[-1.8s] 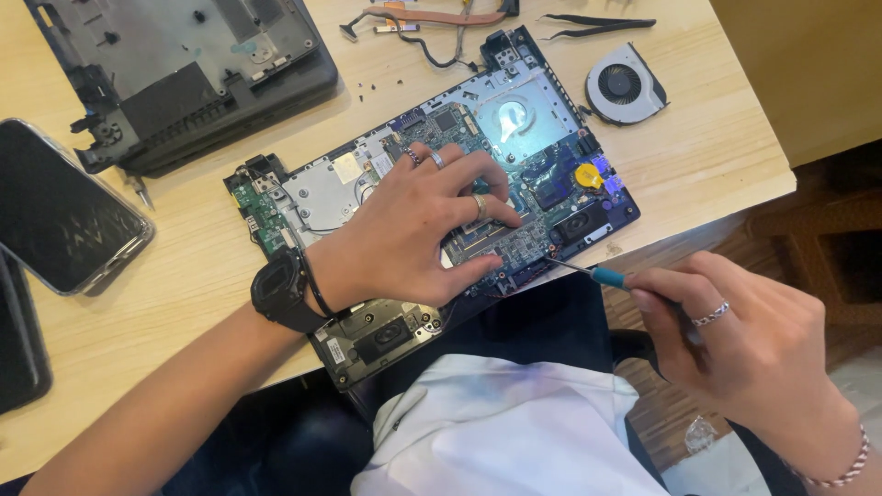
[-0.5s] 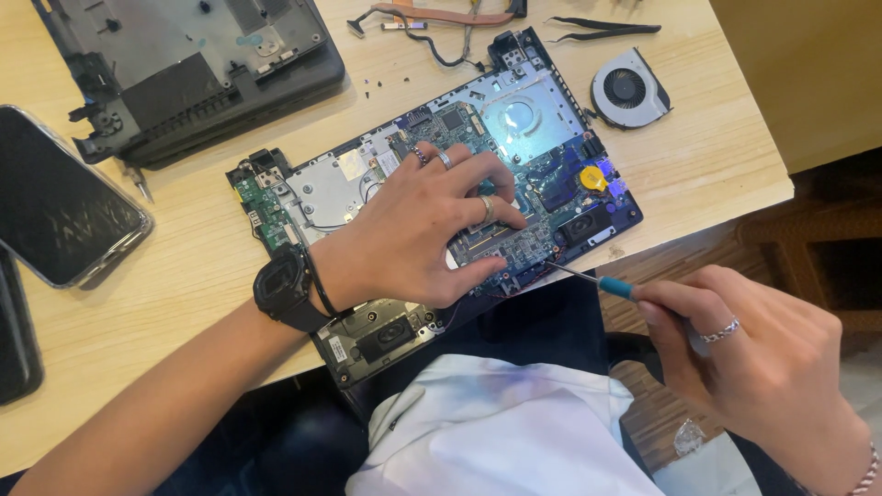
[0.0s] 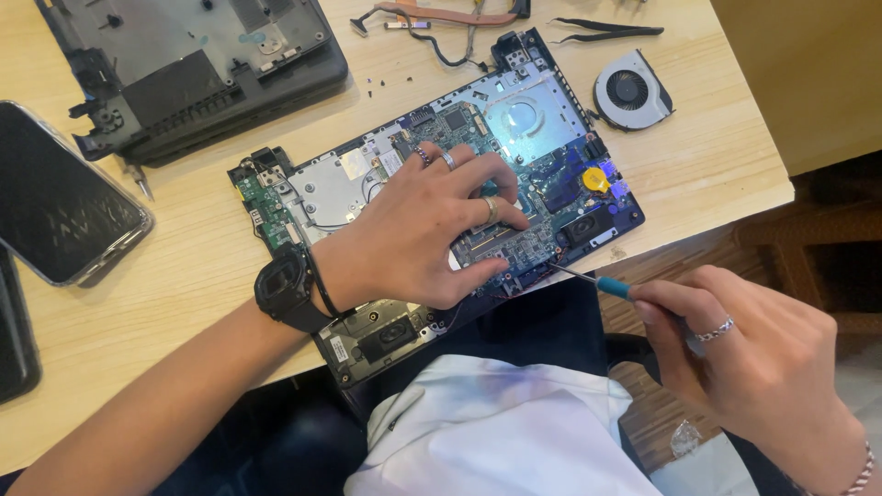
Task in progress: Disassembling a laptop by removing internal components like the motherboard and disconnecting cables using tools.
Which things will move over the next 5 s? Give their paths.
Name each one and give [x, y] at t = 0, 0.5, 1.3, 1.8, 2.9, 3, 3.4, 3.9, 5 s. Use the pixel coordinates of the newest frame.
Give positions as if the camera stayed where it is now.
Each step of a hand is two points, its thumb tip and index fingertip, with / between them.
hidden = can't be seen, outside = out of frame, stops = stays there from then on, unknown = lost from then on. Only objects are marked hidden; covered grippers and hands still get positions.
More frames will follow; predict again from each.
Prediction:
teal screwdriver with red cap: [622, 289] [624, 291] [631, 292] [655, 222] [709, 216] [713, 214] [708, 202] [665, 189] [673, 199]
left hand: [506, 270]/[519, 228] [504, 270]/[520, 229] [534, 279]/[538, 238] [410, 114]/[404, 100] [357, 82]/[350, 89] [355, 87]/[352, 82] [365, 83]/[370, 39] [640, 196]/[644, 181] [635, 193]/[623, 187]
right hand: [650, 299]/[652, 290] [651, 303]/[654, 290] [662, 310]/[661, 285] [691, 234]/[694, 213] [752, 207]/[736, 212] [755, 206]/[738, 211] [740, 205]/[729, 189] [668, 207]/[707, 207] [698, 225]/[669, 202]

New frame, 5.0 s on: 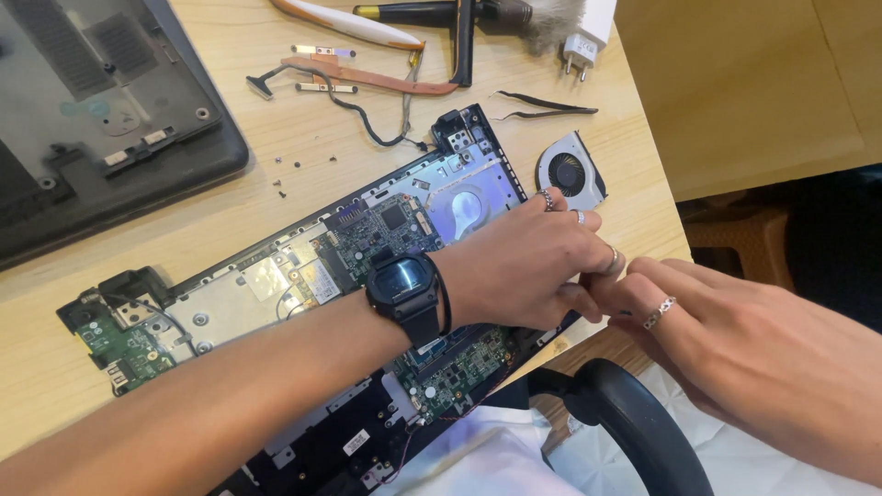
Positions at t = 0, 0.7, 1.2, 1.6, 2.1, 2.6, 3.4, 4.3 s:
teal screwdriver with red cap: [620, 313] hidden hidden [496, 204] [414, 274] [428, 285] stops
black curved tweezers: [549, 107] [549, 107] [549, 107] [549, 107] [576, 105] [597, 308] [584, 300] hidden
left hand: [581, 295]/[571, 292] [611, 322]/[585, 292] [612, 337]/[600, 304] [492, 253]/[492, 226] [411, 292]/[410, 262] [420, 297]/[417, 274] [423, 287]/[418, 268] [421, 286]/[409, 278]
right hand: [643, 343]/[617, 317] [687, 359]/[638, 333] [643, 379]/[615, 344] [668, 209]/[692, 131] [568, 134]/[585, 110] [621, 332]/[607, 302] [639, 326]/[601, 291] [618, 292]/[629, 302]

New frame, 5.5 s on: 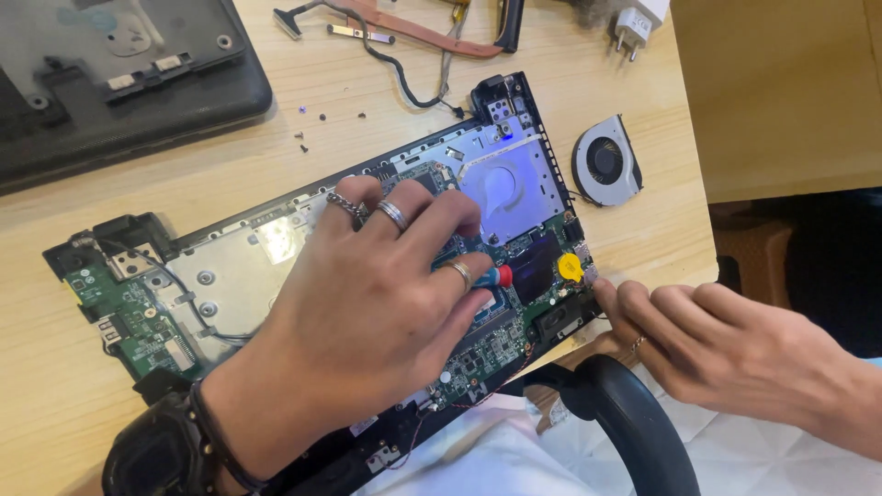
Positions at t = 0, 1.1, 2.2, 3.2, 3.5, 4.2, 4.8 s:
teal screwdriver with red cap: [482, 277] [481, 263] [691, 320] [683, 304] [684, 304] [712, 304] [691, 307]
black curved tweezers: hidden [639, 223] [665, 141] stops
left hand: [483, 296]/[467, 266] [480, 265]/[486, 244] [636, 294]/[631, 291] [591, 280]/[586, 278] [603, 278]/[605, 271] [672, 322]/[685, 290] [660, 326]/[656, 292]
right hand: [627, 324]/[599, 274] [640, 241]/[653, 195] [741, 326]/[714, 299] [728, 313]/[713, 291] [728, 317]/[711, 292] [723, 311]/[755, 287] [692, 315]/[730, 268]

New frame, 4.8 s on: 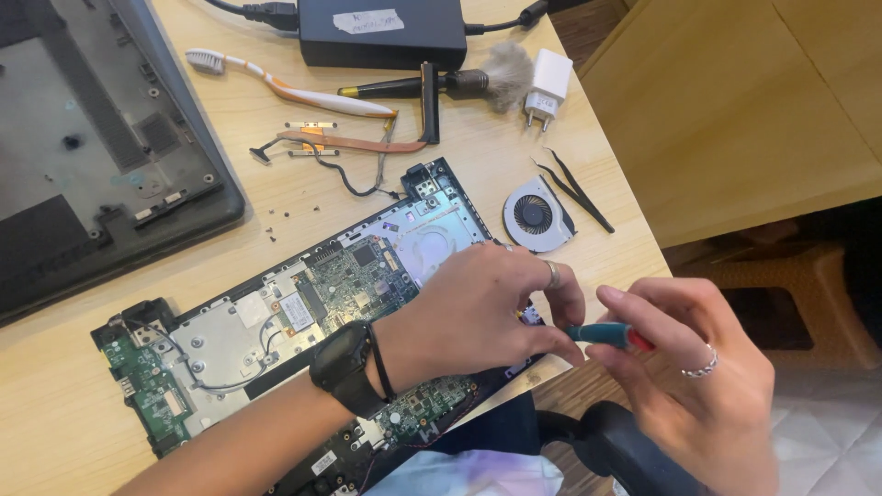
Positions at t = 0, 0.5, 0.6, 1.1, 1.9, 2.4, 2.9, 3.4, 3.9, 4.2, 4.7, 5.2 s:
teal screwdriver with red cap: [590, 333] [591, 328] [592, 329] [589, 330] [583, 324] [600, 329] [642, 311] [501, 117] [570, 243] [594, 282] [568, 242] [592, 273]
black curved tweezers: [579, 194] [579, 194] [579, 194] [579, 194] [579, 194] [579, 194] [579, 194] [590, 185] [622, 333] [636, 341] [653, 334] [658, 334]
left hand: [582, 355]/[577, 324] [574, 344]/[597, 320] [575, 340]/[590, 327] [578, 344]/[585, 327] [568, 335]/[577, 323] [565, 338]/[587, 315] [552, 308]/[572, 311] [435, 199]/[444, 212] [547, 344]/[540, 286] [553, 323]/[537, 312] [557, 336]/[532, 289] [561, 337]/[539, 311]
right hand: [598, 341]/[609, 295] [604, 334]/[617, 280] [607, 335]/[614, 284] [609, 336]/[615, 287] [597, 343]/[615, 292] [590, 340]/[607, 296] [668, 325]/[732, 273] [603, 202]/[605, 195] [620, 339]/[631, 335] [610, 350]/[627, 331] [609, 321]/[599, 331] [589, 329]/[585, 329]

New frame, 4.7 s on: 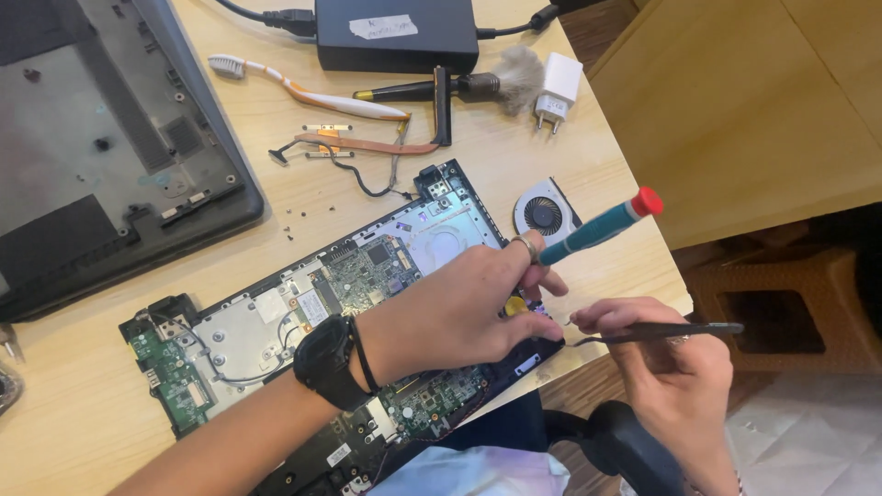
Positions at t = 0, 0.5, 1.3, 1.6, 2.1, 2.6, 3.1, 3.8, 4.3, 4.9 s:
teal screwdriver with red cap: [572, 242] [596, 273] [562, 221] [566, 229] [601, 210] [661, 275] [653, 299] [653, 323] [660, 329] [659, 328]
black curved tweezers: [655, 332] [660, 332] [612, 325] [613, 328] [606, 326] [616, 324] [606, 320] hidden hidden hidden
left hand: [561, 334]/[536, 288] [565, 334]/[544, 309] [541, 281]/[509, 276] [548, 283]/[499, 276] [576, 290]/[543, 286] [603, 322]/[564, 314] [591, 321]/[554, 317] [549, 313]/[549, 325] [560, 320]/[558, 329] [553, 321]/[552, 330]
right hand: [612, 320]/[602, 329] [592, 327]/[588, 327] [581, 330]/[564, 335] [574, 326]/[584, 361] [580, 332]/[557, 327] [593, 322]/[562, 302] [585, 324]/[566, 315] [585, 328]/[593, 343] [595, 331]/[607, 355] [592, 330]/[611, 358]

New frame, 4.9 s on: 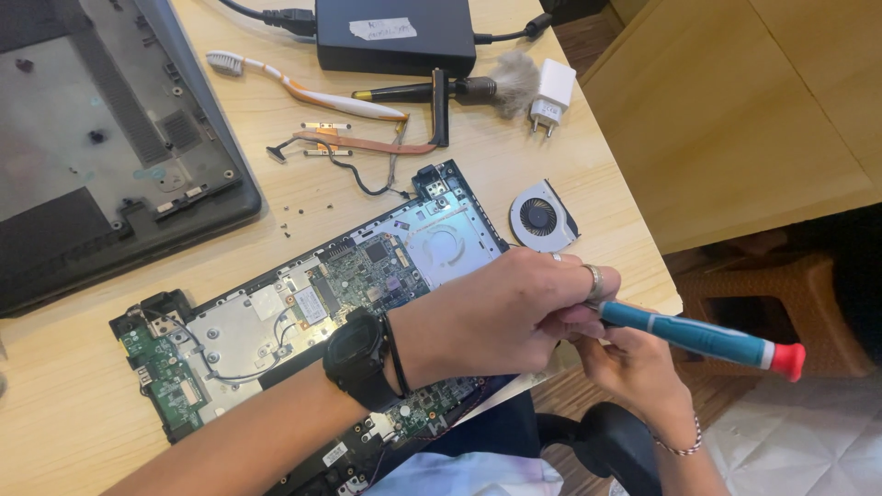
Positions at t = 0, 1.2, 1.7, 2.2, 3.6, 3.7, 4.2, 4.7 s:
teal screwdriver with red cap: [656, 324] [652, 317] [658, 319] [662, 314] [655, 333] [662, 350] [648, 295] [664, 323]
black curved tweezers: hidden hidden [617, 330] hidden hidden hidden [601, 299] [610, 297]
left hand: [553, 319]/[553, 326] [567, 319]/[549, 319] [551, 316]/[556, 320] [579, 326]/[570, 322] [567, 318]/[576, 334] [572, 324]/[586, 339] [555, 311]/[548, 316] [570, 321]/[561, 331]
right hand: [586, 333]/[604, 360] [584, 333]/[607, 358] [587, 329]/[580, 329] [573, 342]/[590, 338] [589, 328]/[587, 331] [581, 334]/[583, 337] [581, 313]/[582, 305] [589, 323]/[580, 325]

